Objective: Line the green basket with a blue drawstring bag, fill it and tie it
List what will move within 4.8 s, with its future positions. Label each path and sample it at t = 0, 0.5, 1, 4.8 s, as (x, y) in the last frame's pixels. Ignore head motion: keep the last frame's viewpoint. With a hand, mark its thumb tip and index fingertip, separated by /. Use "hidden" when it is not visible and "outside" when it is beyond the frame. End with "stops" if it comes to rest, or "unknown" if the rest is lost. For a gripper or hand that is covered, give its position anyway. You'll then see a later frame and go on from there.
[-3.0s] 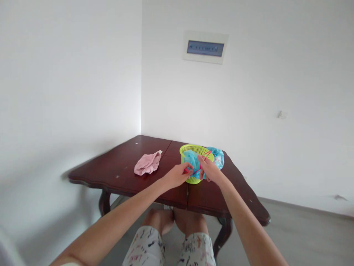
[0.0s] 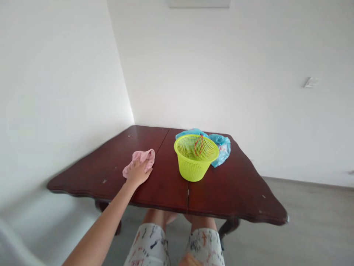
pink cloth: (140, 162) (168, 226) (217, 206) (151, 187)
left hand: (149, 167)/(148, 159) (161, 230)/(167, 219) (181, 151)/(186, 152) (151, 197)/(162, 184)

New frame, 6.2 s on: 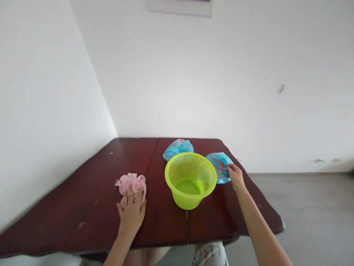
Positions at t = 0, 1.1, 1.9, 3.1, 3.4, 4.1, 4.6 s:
blue drawstring bag: (221, 166) (236, 225) (227, 222) (224, 218) (225, 217) (225, 216) (233, 224)
left hand: (141, 201)/(141, 190) (206, 223)/(204, 220) (195, 232)/(189, 235) (185, 238)/(195, 220) (190, 230)/(182, 237) (163, 219)/(167, 222) (215, 249)/(215, 233)
right hand: (225, 165)/(226, 166) (214, 233)/(211, 219) (247, 211)/(243, 215) (219, 209)/(220, 216) (230, 212)/(235, 227) (246, 199)/(242, 210) (252, 213)/(252, 231)

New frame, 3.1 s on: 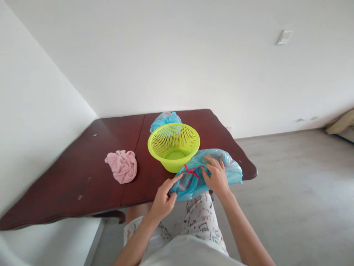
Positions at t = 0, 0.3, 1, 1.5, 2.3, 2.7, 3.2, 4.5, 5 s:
blue drawstring bag: (206, 174) (205, 172) (204, 171) (210, 175) (215, 173) (214, 172) (208, 173) (204, 179) (204, 183)
left hand: (173, 192)/(182, 179) (177, 186)/(170, 192) (149, 182)/(154, 184) (197, 196)/(197, 185) (202, 176)/(201, 176) (204, 176)/(201, 175) (190, 166)/(191, 168) unknown
right hand: (203, 168)/(204, 173) (211, 169)/(214, 179) (225, 156)/(222, 166) (227, 166)/(227, 179) (204, 170)/(200, 160) (206, 170)/(202, 158) (209, 173)/(209, 175) (227, 163)/(220, 161) (227, 165)/(222, 164)

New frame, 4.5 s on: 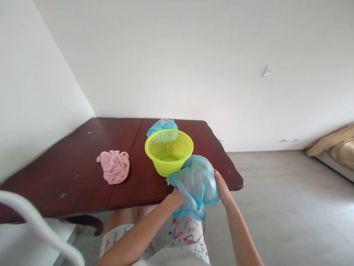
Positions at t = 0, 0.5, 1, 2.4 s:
blue drawstring bag: (195, 185) (194, 188) (203, 182) (208, 173)
right hand: (217, 169)/(211, 169) (216, 172)/(212, 171) (231, 165)/(232, 170) (196, 154)/(202, 149)

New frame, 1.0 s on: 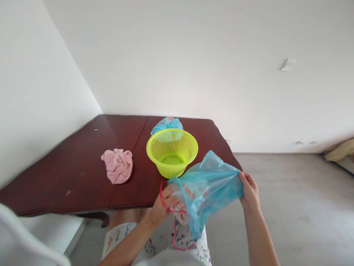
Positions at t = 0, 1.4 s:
blue drawstring bag: (207, 188) (213, 177)
right hand: (239, 173)/(240, 177) (201, 157)/(207, 151)

